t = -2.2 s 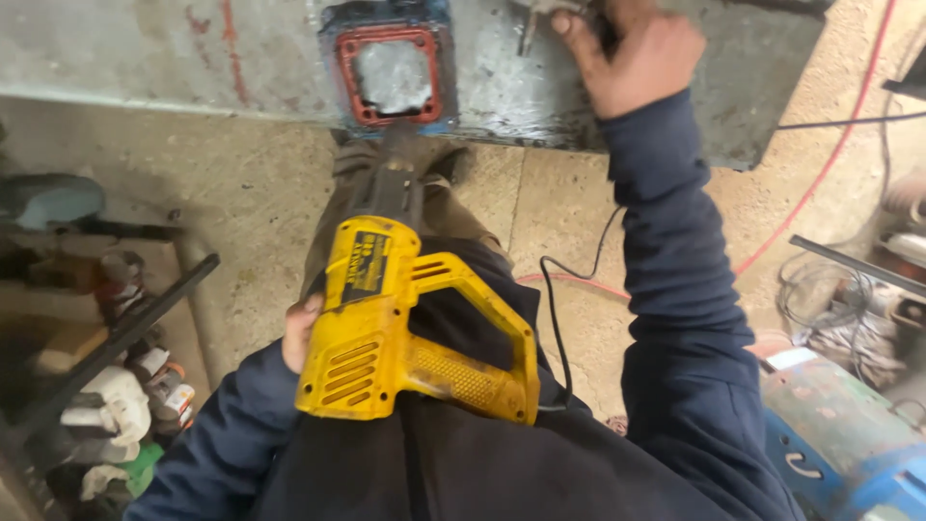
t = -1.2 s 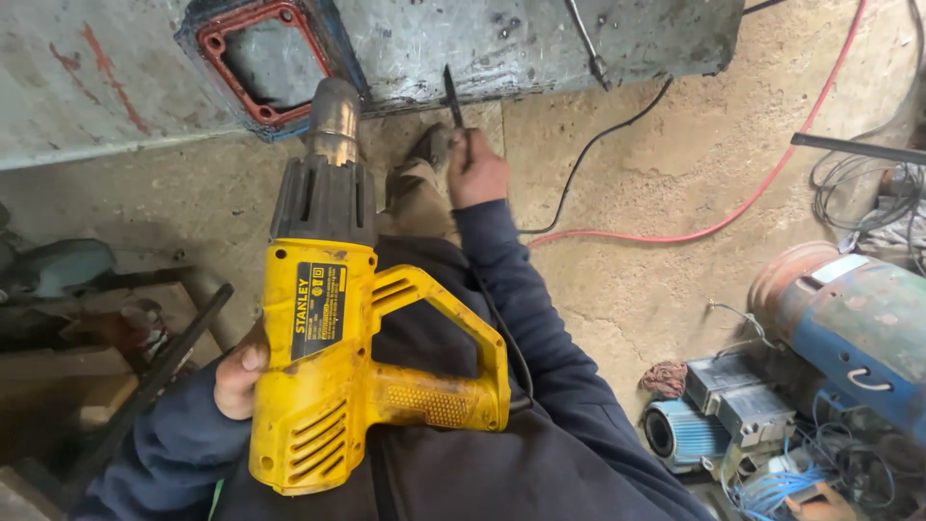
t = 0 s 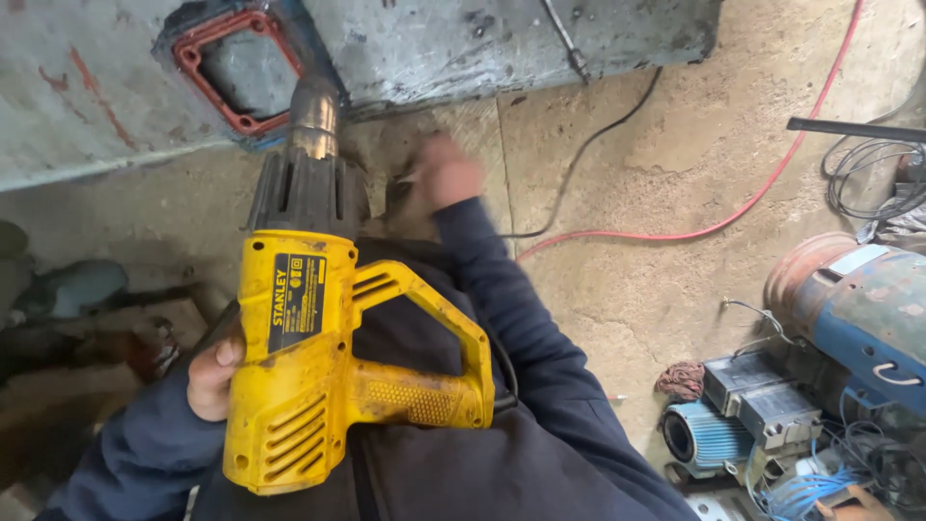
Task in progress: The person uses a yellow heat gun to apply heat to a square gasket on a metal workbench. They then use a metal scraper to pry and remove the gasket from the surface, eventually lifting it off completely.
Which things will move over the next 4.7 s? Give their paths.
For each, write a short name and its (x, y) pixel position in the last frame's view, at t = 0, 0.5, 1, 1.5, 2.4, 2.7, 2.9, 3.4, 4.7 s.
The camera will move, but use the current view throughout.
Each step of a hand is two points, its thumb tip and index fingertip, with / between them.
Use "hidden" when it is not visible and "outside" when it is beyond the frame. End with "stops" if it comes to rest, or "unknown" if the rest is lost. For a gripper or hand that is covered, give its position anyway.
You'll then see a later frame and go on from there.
yellow Stanley heat gun: (297, 318) (292, 313) (287, 316) (273, 320) (267, 304) (350, 269) (347, 283) (337, 308) (327, 302)
dark-handled scraper knife: (411, 175) (424, 161) (437, 147) (671, 92) (539, 124) (550, 113) (492, 115) (381, 47) (378, 65)
left hand: (231, 344)/(301, 305) (235, 344)/(297, 313) (225, 340)/(288, 311) (211, 350)/(254, 337) (208, 337)/(243, 326) (298, 297)/(346, 279) (299, 305)/(363, 276) (285, 331)/(350, 298) (278, 330)/(334, 308)
right hand: (426, 144)/(426, 138) (420, 156)/(418, 150) (453, 140)/(452, 139) (653, 103)/(668, 87) (535, 140)/(550, 110) (538, 153)/(553, 111) (508, 135)/(506, 109) (397, 47)/(418, 40) (395, 92)/(374, 58)

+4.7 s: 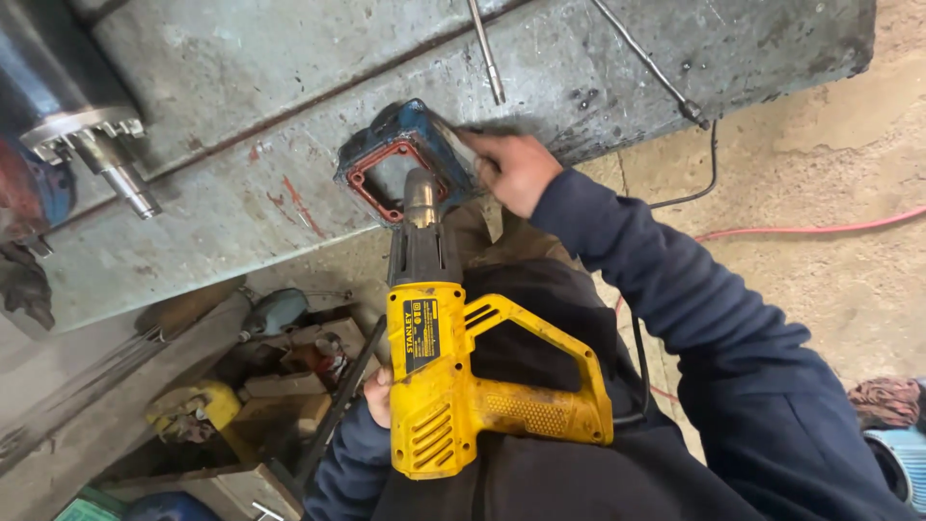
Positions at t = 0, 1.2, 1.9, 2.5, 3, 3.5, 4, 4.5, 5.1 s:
dark-handled scraper knife: (466, 145) (445, 164) (452, 189) (462, 169) (475, 192) (463, 208) (456, 170) (459, 130) (495, 131)
left hand: (388, 368)/(434, 349) (399, 362)/(447, 348) (393, 371)/(444, 348) (403, 367)/(450, 347) (407, 363)/(453, 343) (403, 368)/(452, 343) (405, 365)/(454, 342) (405, 367)/(454, 339) (393, 384)/(447, 348)
right hand: (481, 168)/(463, 138) (468, 194)/(449, 156) (471, 210)/(451, 179) (474, 191)/(456, 153) (504, 223)/(482, 174) (488, 236)/(468, 189) (487, 202)/(460, 159) (504, 169)/(471, 119) (531, 164)/(495, 117)

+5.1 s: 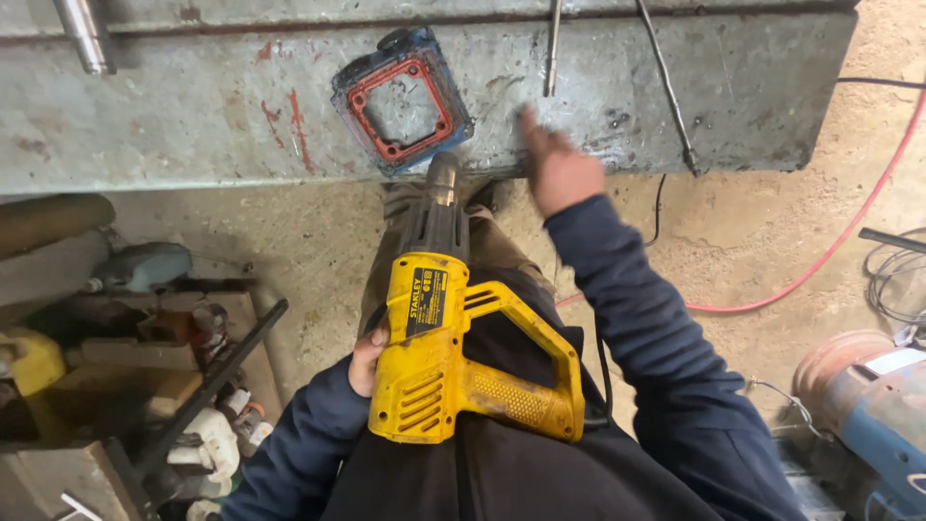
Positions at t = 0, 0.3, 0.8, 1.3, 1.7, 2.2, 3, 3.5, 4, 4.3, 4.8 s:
yellow Stanley heat gun: (425, 314) (429, 320) (422, 322) (424, 320) (431, 317) (417, 310) (428, 292) (380, 277) (355, 234) (341, 195) (318, 175)
square blue and red metal housing with gasket: (401, 106) (401, 106) (410, 119) (420, 122) (442, 115) (509, 103) (551, 98) (573, 40) stops
dark-handled scraper knife: (525, 119) (527, 123) (495, 133) (503, 90) (503, 151) (507, 151) (530, 157) (612, 183) (511, 160) (564, 141) (606, 153)
left hand: (383, 331)/(437, 308) (385, 337)/(439, 311) (381, 342)/(433, 310) (386, 340)/(429, 305) (391, 337)/(436, 301) (380, 334)/(426, 296) (384, 300)/(435, 291) (343, 292)/(390, 286) (310, 230)/(361, 244) (283, 174)/(359, 190) (264, 161)/(315, 195)
right hand: (544, 154)/(532, 105) (543, 158)/(538, 108) (502, 148)/(491, 109) (509, 129)/(495, 92) (513, 180)/(498, 139) (536, 181)/(499, 152) (551, 190)/(524, 153) (611, 213)/(599, 180) (511, 203)/(527, 161) (565, 158)/(565, 141) (610, 171)/(606, 157)

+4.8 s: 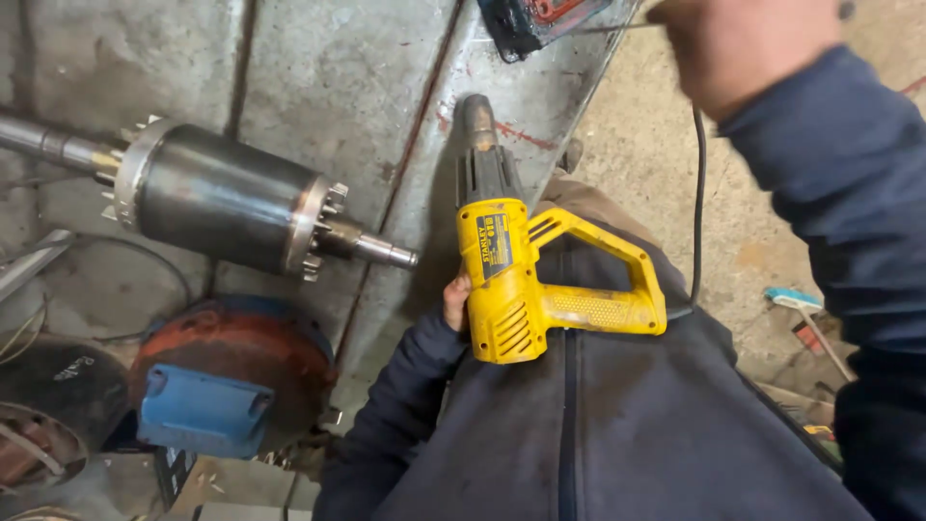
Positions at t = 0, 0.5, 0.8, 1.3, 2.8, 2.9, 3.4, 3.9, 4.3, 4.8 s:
yellow Stanley heat gun: (498, 252) (541, 249) (549, 235) (556, 236) (513, 222) (510, 222) (509, 222) (502, 224) (507, 222) (512, 224)
dark-handled scraper knife: (651, 23) (656, 9) (674, 15) (674, 7) (559, 58) (552, 64) (558, 55) (530, 42) (559, 35) (598, 26)
left hand: (469, 278)/(508, 262) (523, 277)/(550, 221) (528, 268)/(541, 223) (542, 267)/(562, 229) (489, 250)/(515, 206) (489, 248)/(517, 206) (485, 249)/(518, 209) (478, 250)/(511, 218) stops
right hand: (671, 31)/(656, 24) (663, 10)/(656, 3) (675, 19)/(682, 0) outside/(679, 2) (571, 77)/(578, 72) (565, 86)/(571, 78) (570, 74)/(579, 66) (552, 61)/(558, 55) (509, 38)/(517, 32) (614, 40)/(614, 33)

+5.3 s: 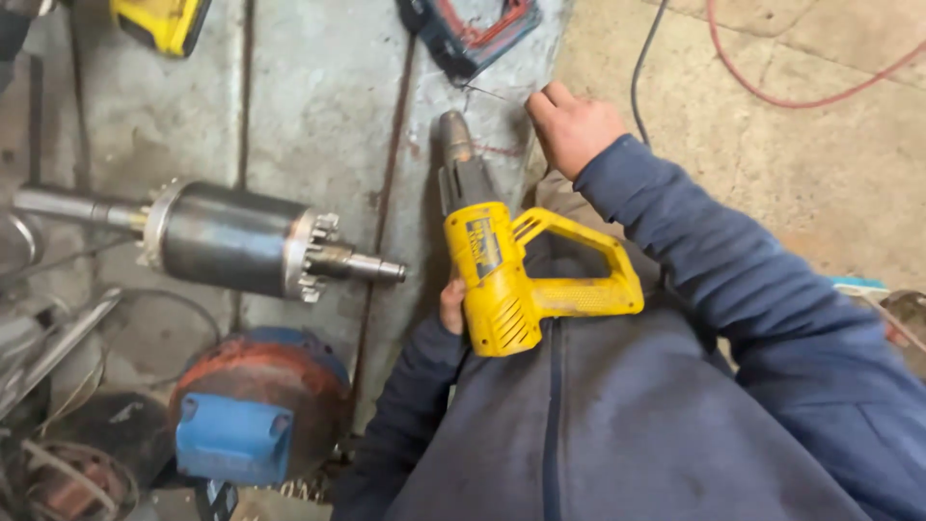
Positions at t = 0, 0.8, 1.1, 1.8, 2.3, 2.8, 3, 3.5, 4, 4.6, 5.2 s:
yellow Stanley heat gun: (486, 253) (505, 256) (522, 256) (516, 251) (514, 253) (509, 257) (511, 255) (514, 252) (516, 249) (515, 227) (576, 241)
dark-handled scraper knife: (521, 101) (516, 139) (568, 64) (511, 53) (518, 77) (531, 108) (524, 91) (523, 99) (534, 90) (677, 5) outside
left hand: (466, 277)/(498, 255) (474, 282)/(515, 240) (493, 287)/(525, 231) (486, 278)/(533, 246) (483, 279)/(522, 238) (485, 280)/(523, 249) (487, 278)/(522, 248) (488, 279)/(527, 243) (494, 276)/(522, 247) (496, 259)/(518, 247) (560, 277)/(577, 241)
right hand: (540, 118)/(538, 109) (529, 136)/(526, 119) (582, 94)/(578, 69) (545, 99)/(519, 57) (549, 130)/(530, 81) (558, 145)/(529, 104) (557, 133)/(531, 89) (559, 141)/(531, 97) (566, 140)/(542, 92) (681, 34)/(674, 29) outside

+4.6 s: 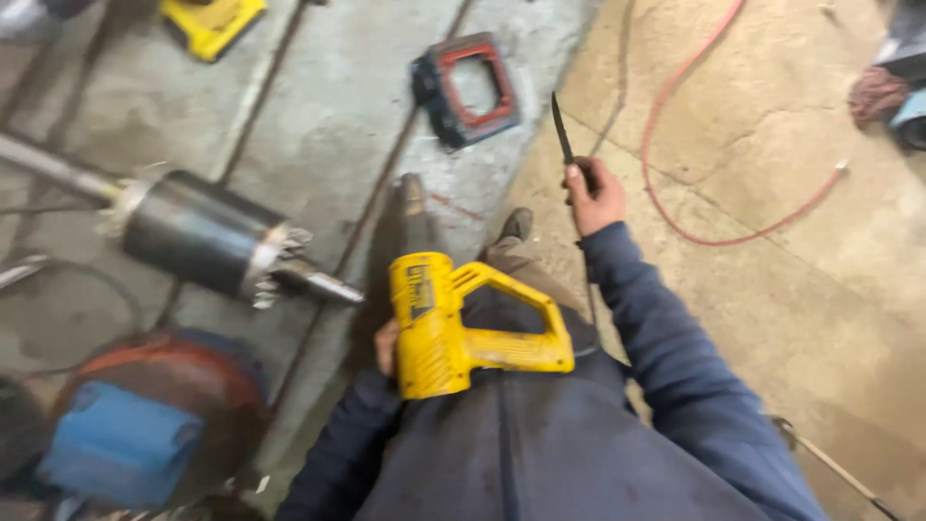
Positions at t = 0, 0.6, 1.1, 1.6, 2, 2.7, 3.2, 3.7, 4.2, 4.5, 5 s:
yellow Stanley heat gun: (425, 300) (475, 321) (521, 318) (540, 314) (499, 328) (470, 349) (465, 352) (466, 322) (456, 284) (468, 276) (489, 268)
square blue and red metal housing with gasket: (469, 88) (469, 88) (469, 88) (469, 88) (419, 152) (403, 170) (408, 158) stops
dark-handled scraper knife: (566, 149) (659, 48) (623, 54) (652, 105) (437, 176) (390, 126) (454, 89) (520, 99) (553, 8) outside (415, 140)
left hand: (401, 326)/(425, 319) (455, 351)/(477, 321) (510, 354)/(531, 323) (529, 342)/(548, 300) (491, 363)/(505, 315) (456, 384)/(463, 338) (464, 388)/(468, 336) (465, 362)/(474, 308) (446, 318)/(466, 282) (458, 316)/(476, 277) (503, 304)/(452, 259)
right hand: (566, 170)/(563, 165) (637, 46)/(638, 53) (619, 68)/(612, 72) (640, 86)/(632, 105) (457, 193)/(438, 144) (417, 162)/(390, 106) (480, 121)/(455, 77) (510, 127)/(492, 90) (562, 42)/outside outside (573, 278)/(532, 250)

